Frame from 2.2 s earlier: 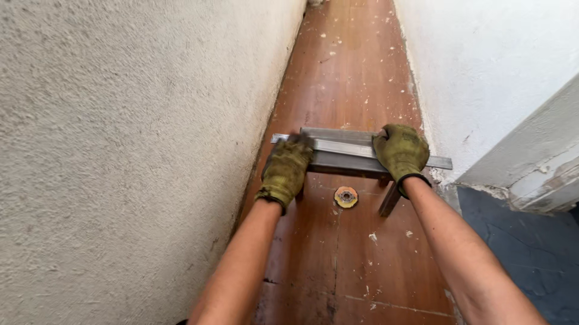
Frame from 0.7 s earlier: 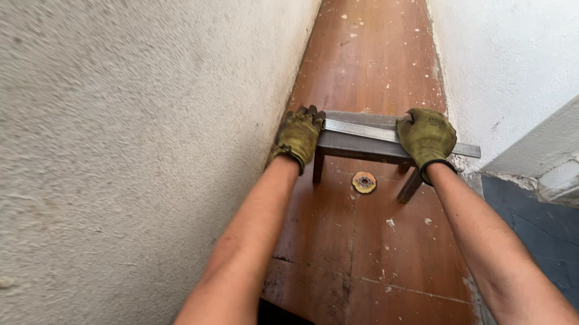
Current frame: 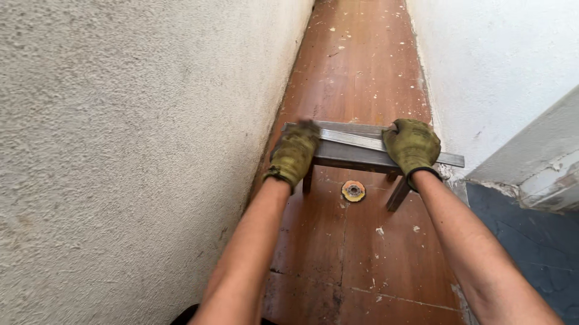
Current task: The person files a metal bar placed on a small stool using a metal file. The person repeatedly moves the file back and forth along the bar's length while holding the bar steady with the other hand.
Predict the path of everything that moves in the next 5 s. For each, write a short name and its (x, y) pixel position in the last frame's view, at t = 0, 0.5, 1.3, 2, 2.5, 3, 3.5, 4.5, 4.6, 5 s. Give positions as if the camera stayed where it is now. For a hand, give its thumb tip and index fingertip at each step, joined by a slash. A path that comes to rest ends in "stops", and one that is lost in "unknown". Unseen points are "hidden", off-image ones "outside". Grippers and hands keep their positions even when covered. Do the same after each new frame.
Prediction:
left hand: (301, 145)/(318, 130) (350, 151)/(321, 122) (327, 146)/(313, 133) (315, 145)/(308, 135) (284, 141)/(285, 121) (279, 142)/(280, 127) (291, 138)/(300, 118) (291, 131)/(303, 125) (295, 133)/(300, 122) (320, 149)/(335, 129)

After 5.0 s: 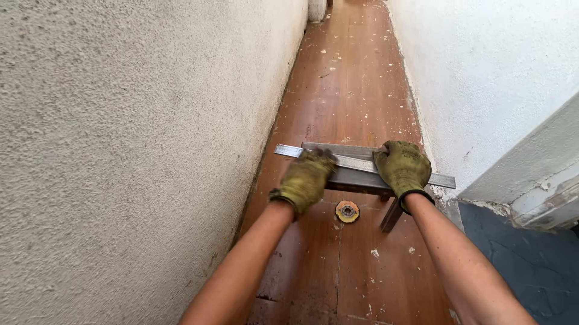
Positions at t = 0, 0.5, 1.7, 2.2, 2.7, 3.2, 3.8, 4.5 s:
left hand: (311, 171)/(325, 151) (347, 171)/(322, 144) (343, 172)/(326, 147) (344, 172)/(320, 144) (340, 189)/(326, 147) (342, 190)/(316, 146) (324, 193)/(308, 144) (318, 192)/(298, 144)

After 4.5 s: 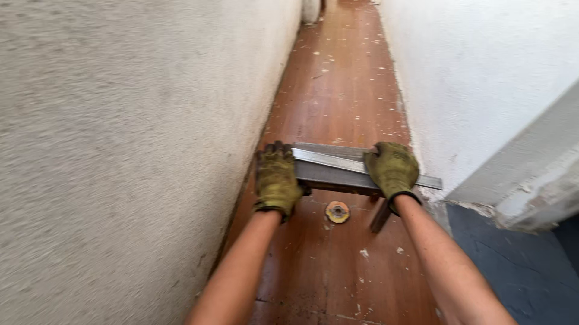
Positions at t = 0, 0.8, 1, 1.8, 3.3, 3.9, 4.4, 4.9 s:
left hand: (310, 194)/(290, 146) (279, 182)/(288, 145) (277, 172)/(292, 148) (284, 172)/(301, 148) (284, 155)/(282, 142) (306, 166)/(304, 160) (298, 164)/(292, 155) (311, 185)/(304, 165)
right hand: (372, 151)/(377, 149) (371, 154)/(377, 153) (371, 154)/(376, 154) (372, 153)/(377, 154) (370, 153)/(374, 149) (367, 150)/(371, 150) (363, 156)/(358, 141) (362, 158)/(358, 142)

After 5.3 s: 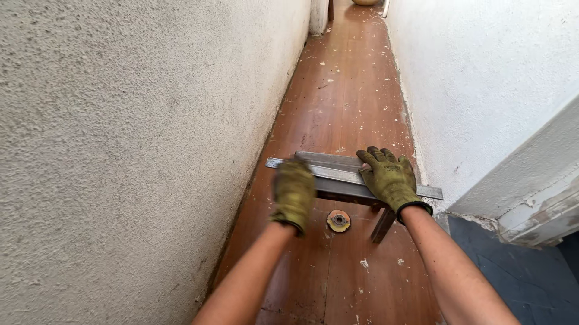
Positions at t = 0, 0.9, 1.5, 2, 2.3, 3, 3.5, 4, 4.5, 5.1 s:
left hand: (305, 184)/(301, 170) (333, 191)/(338, 174) (308, 182)/(304, 172) (287, 173)/(285, 156) (339, 186)/(339, 178) (333, 177)/(334, 170) (333, 191)/(334, 181) (329, 188)/(326, 183) (309, 186)/(307, 165) (297, 176)/(293, 162)

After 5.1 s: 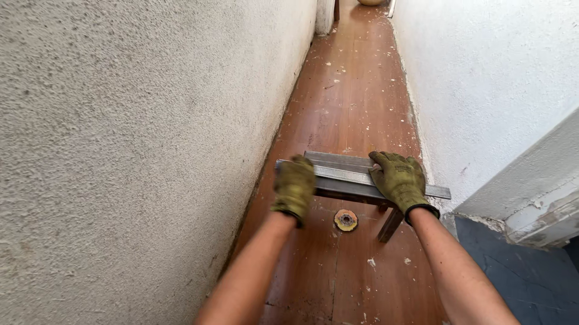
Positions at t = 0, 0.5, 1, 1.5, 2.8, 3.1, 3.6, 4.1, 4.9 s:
left hand: (305, 174)/(300, 160) (307, 174)/(301, 174) (318, 164)/(318, 166) (325, 170)/(321, 168) (316, 175)/(316, 173) (310, 170)/(308, 169) (295, 170)/(295, 170) (316, 173)/(318, 174) (296, 173)/(297, 173)

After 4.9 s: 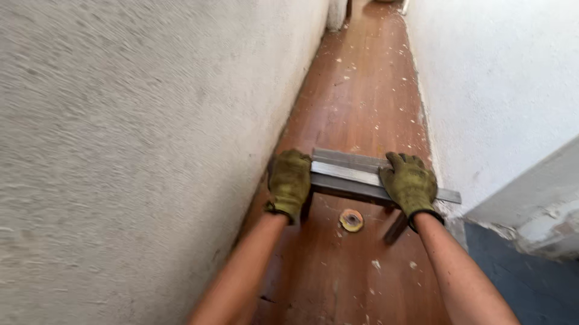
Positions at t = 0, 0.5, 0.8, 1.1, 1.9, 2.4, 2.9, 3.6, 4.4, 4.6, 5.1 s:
left hand: (303, 171)/(304, 171) (312, 168)/(305, 167) (305, 175)/(306, 175) (290, 167)/(292, 166) (269, 164)/(273, 156) (284, 171)/(288, 167) (291, 171)/(294, 167) (306, 173)/(302, 165) (308, 176)/(309, 166) (316, 171)/(319, 166) (333, 177)/(335, 166)

